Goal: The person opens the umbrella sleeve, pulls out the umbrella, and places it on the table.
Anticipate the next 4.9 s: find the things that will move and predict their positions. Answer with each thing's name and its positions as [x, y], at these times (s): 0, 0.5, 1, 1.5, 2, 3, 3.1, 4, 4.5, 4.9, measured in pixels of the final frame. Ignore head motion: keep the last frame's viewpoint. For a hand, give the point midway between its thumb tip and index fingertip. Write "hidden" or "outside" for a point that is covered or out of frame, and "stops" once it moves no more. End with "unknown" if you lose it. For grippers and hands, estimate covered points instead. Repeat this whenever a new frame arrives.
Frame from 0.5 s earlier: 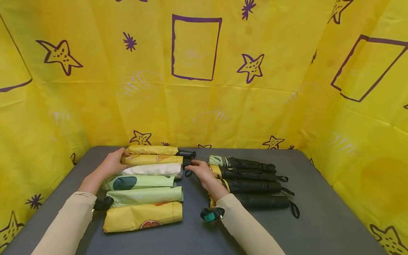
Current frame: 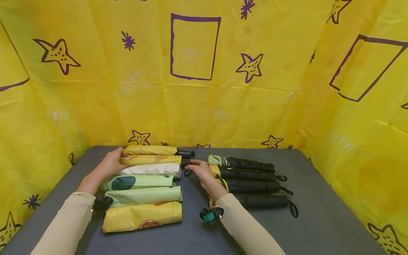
black and green folded umbrella: [186, 162] [185, 161] [185, 162] [184, 162] [185, 161] [188, 161] [189, 161] [193, 157] [197, 155] [200, 154]
right hand: [184, 164] [186, 163] [183, 161] [184, 161] [186, 160] [189, 158] [190, 157] [203, 151] [211, 149] [213, 148]

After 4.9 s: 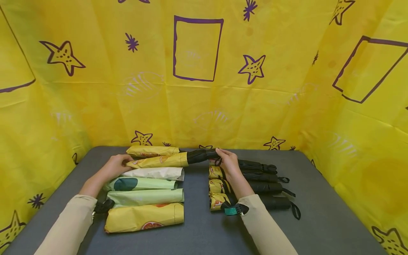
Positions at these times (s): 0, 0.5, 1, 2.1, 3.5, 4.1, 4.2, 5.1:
black and green folded umbrella: [202, 155] [203, 155] [205, 155] [215, 153] [233, 151] [237, 151] [239, 151] [240, 153]
right hand: [215, 149] [217, 149] [221, 149] [239, 144] [264, 147] [269, 147] stops

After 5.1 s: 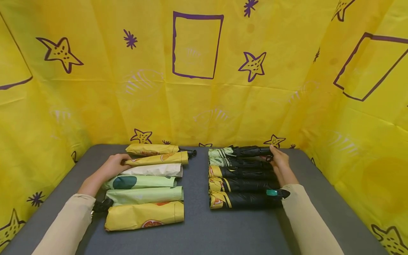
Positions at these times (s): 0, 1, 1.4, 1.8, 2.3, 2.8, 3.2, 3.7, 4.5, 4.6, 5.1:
left hand: [128, 166] [128, 166] [128, 166] [128, 166] [128, 166] [128, 165] [130, 157] [126, 147] [125, 145] [126, 145] [130, 149]
right hand: [271, 147] [269, 152] [267, 154] [266, 155] [266, 155] [268, 154] [266, 146] [246, 140] [216, 142] [213, 143] [202, 146]

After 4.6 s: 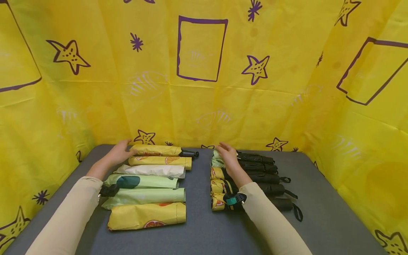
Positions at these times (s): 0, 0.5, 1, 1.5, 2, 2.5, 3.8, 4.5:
left hand: [130, 145] [134, 149] [135, 150] [134, 151] [133, 152] [134, 153] [134, 154] [133, 156]
right hand: [216, 144] [205, 147] [197, 152] [191, 157] [190, 156] [190, 156] [193, 152] [199, 151]

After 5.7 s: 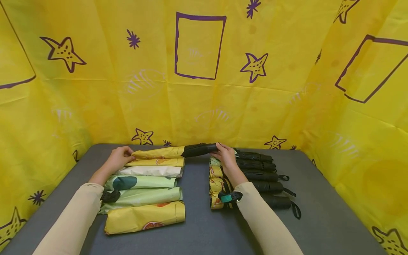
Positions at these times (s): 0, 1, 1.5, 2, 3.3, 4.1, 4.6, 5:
black and green folded umbrella: [200, 149] [216, 145] [219, 139] [232, 140] [240, 144] [240, 147] [240, 146] [235, 146]
right hand: [215, 143] [242, 139] [248, 137] [261, 138] [271, 141] [270, 150] [270, 151] [271, 147]

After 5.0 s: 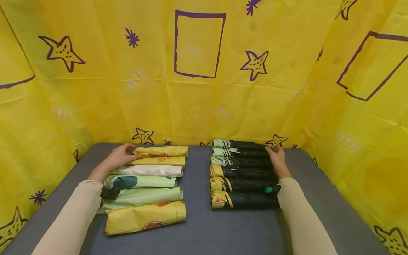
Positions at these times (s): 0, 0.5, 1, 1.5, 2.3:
left hand: [135, 152] [149, 134] [166, 133] stops
right hand: [272, 146] [251, 134] [233, 131] unknown

